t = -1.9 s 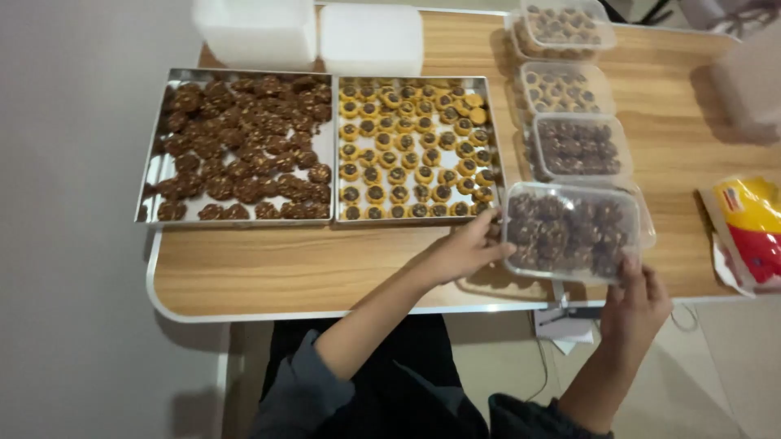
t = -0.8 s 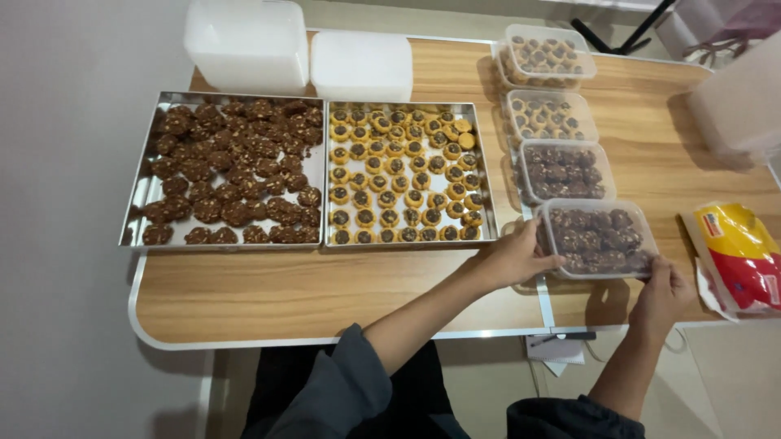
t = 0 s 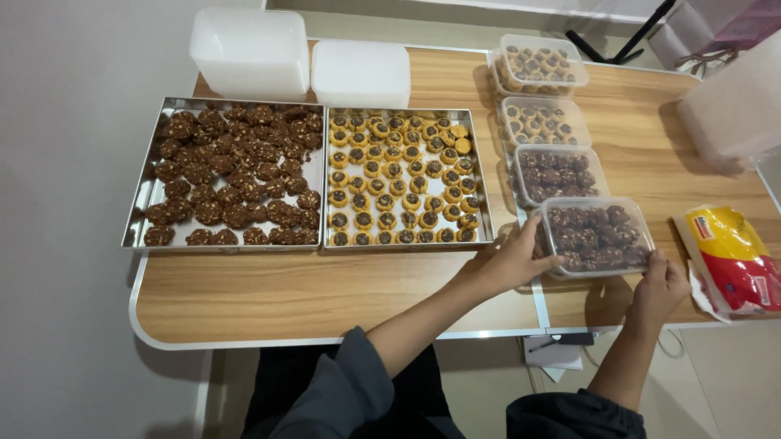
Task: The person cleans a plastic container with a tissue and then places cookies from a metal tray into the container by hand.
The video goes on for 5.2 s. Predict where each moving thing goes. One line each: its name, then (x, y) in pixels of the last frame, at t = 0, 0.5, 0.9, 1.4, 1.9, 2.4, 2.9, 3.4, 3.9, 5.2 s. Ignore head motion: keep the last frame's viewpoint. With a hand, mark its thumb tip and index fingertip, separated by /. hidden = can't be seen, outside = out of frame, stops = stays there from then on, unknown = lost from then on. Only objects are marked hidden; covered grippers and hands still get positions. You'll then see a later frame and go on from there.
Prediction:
left hand: (563, 261)/(541, 209) (565, 266)/(546, 211) (566, 267)/(543, 232) (554, 273)/(544, 238) (550, 260)/(546, 239) (547, 267)/(546, 264) (517, 290)/(524, 299) (204, 274)/(200, 266) (186, 98)/(194, 88) (223, 56)/(224, 57)
right hand: (661, 250)/(651, 269) (661, 249)/(646, 259) (655, 247)/(642, 251) (667, 259)/(633, 229) (669, 258)/(631, 224) (676, 259)/(634, 228) (692, 281)/(652, 243) (599, 247)/(645, 239) (332, 90)/(326, 84) (284, 65)/(276, 61)

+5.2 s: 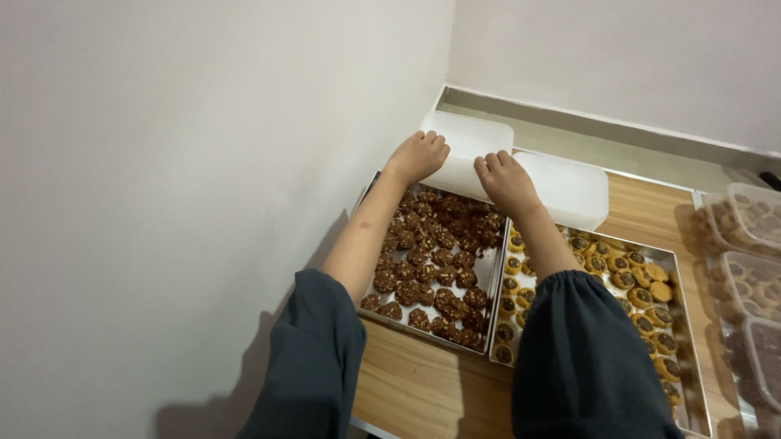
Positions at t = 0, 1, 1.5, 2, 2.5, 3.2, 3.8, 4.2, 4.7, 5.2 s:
empty clear plastic container: (467, 146) (494, 127) (495, 379) (489, 431) outside (514, 433) stops
left hand: (435, 153)/(436, 154) (436, 125)/(435, 134) (424, 433)/(420, 435) outside outside (426, 437)/(428, 419) (441, 347)/(443, 342) (497, 233)/(507, 229) (533, 206)/(534, 207) (528, 200)/(535, 198)
right hand: (488, 171)/(482, 166) (523, 163)/(526, 165) outside outside outside outside (607, 256)/(605, 250) (597, 237)/(595, 236) (584, 227)/(588, 220) (584, 216)/(587, 213)

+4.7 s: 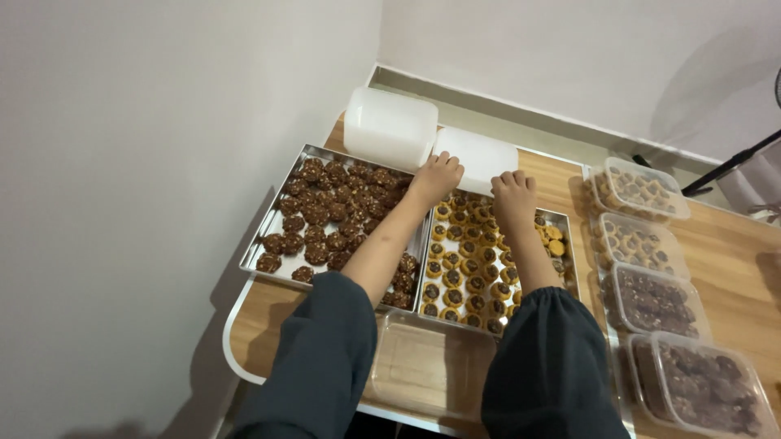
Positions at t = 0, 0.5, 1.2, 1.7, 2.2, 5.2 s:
empty clear plastic container: (431, 368) (431, 368) (431, 368) (431, 368) (442, 377) (449, 389)
clear plastic lid: (476, 157) (479, 157) (493, 150) (490, 249) (272, 411) (317, 365)
left hand: (450, 172)/(452, 174) (447, 169)/(453, 166) (463, 163)/(459, 153) (411, 209)/(403, 199) (199, 409)/(193, 402) (402, 432)/(400, 422)
right hand: (494, 192)/(496, 186) (494, 183)/(496, 180) (508, 178)/(512, 178) (493, 279)/(502, 265) (497, 418)/(506, 399) unknown

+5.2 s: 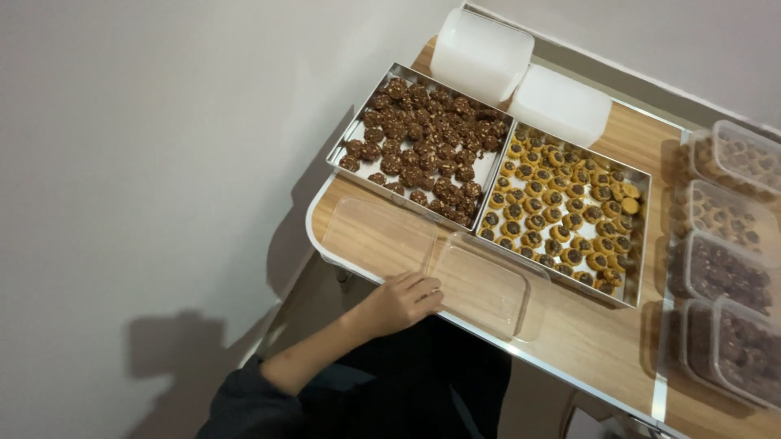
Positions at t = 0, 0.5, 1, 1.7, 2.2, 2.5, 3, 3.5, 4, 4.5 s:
empty clear plastic container: (488, 288) (493, 287) (506, 292) (490, 265) (475, 261) (485, 270) (484, 284) (497, 290) (495, 302) (482, 295)
white tissue: hidden hidden hidden (470, 274) (435, 301) (545, 307) (528, 267) (445, 303) (459, 314) (475, 329)
left hand: (443, 303)/(441, 296) (450, 261)/(437, 244) (462, 263)/(449, 268) (452, 304)/(437, 258) (425, 295)/(422, 269) (420, 296)/(421, 270) (428, 322)/(431, 299) (459, 344)/(444, 310) (469, 326)/(486, 363) (468, 332)/(482, 351)

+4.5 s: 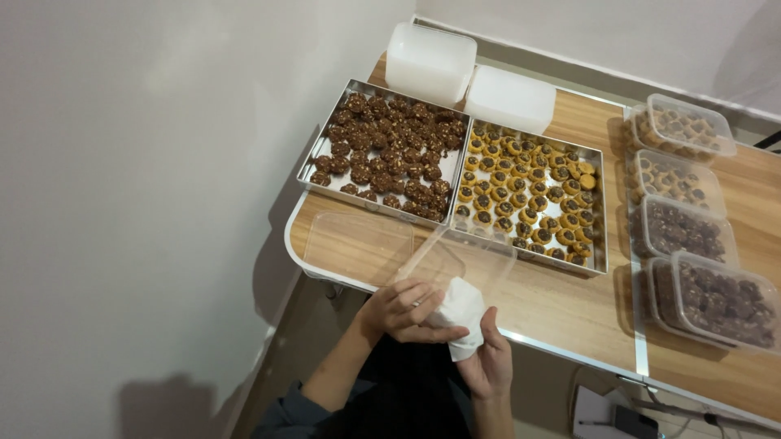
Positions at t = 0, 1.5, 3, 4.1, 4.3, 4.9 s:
empty clear plastic container: (458, 278) (438, 291) (426, 282) (450, 303) (452, 288) (466, 283)
white tissue: (460, 316) (504, 294) (423, 328) (460, 268) (444, 301) (474, 319)
left hand: (452, 317)/(465, 331) (426, 336)/(448, 271) (407, 311)/(440, 252) (434, 339)/(452, 276) (447, 336)/(430, 254) (426, 294)/(423, 260)
right hand: (494, 309)/(455, 289) (539, 311)/(523, 285) (440, 350)/(416, 336) (451, 310)/(459, 272) (457, 312)/(449, 292) (503, 310)/(486, 299)

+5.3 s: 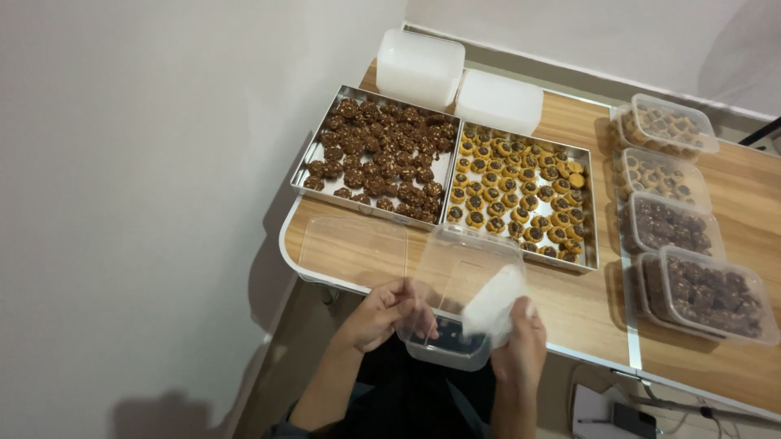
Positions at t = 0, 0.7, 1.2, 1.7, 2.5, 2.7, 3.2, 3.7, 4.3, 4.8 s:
empty clear plastic container: (465, 296) (462, 282) (426, 242) (453, 283) (487, 325) (483, 323) (502, 323) (472, 294) (472, 284) (467, 281)
white tissue: (493, 305) (496, 268) (466, 310) (514, 301) (523, 271) (502, 276) (443, 280) (465, 295) (598, 323) (586, 313)
left hand: (414, 302)/(416, 307) (426, 315)/(424, 315) (400, 289)/(408, 290) (433, 314)/(432, 317) (434, 336)/(435, 338) (437, 336)/(438, 339) (451, 335)/(453, 341) (446, 312)/(449, 317) (460, 308)/(457, 312) (452, 305)/(461, 303)
right hand: (527, 301)/(515, 297) (460, 310)/(479, 268) (502, 327)/(481, 319) (520, 346)/(524, 283) (564, 291)/(535, 270) (519, 291)/(515, 278) (473, 274)/(439, 279) (497, 296)/(464, 281) (630, 347)/(618, 317) (603, 331)/(607, 302)

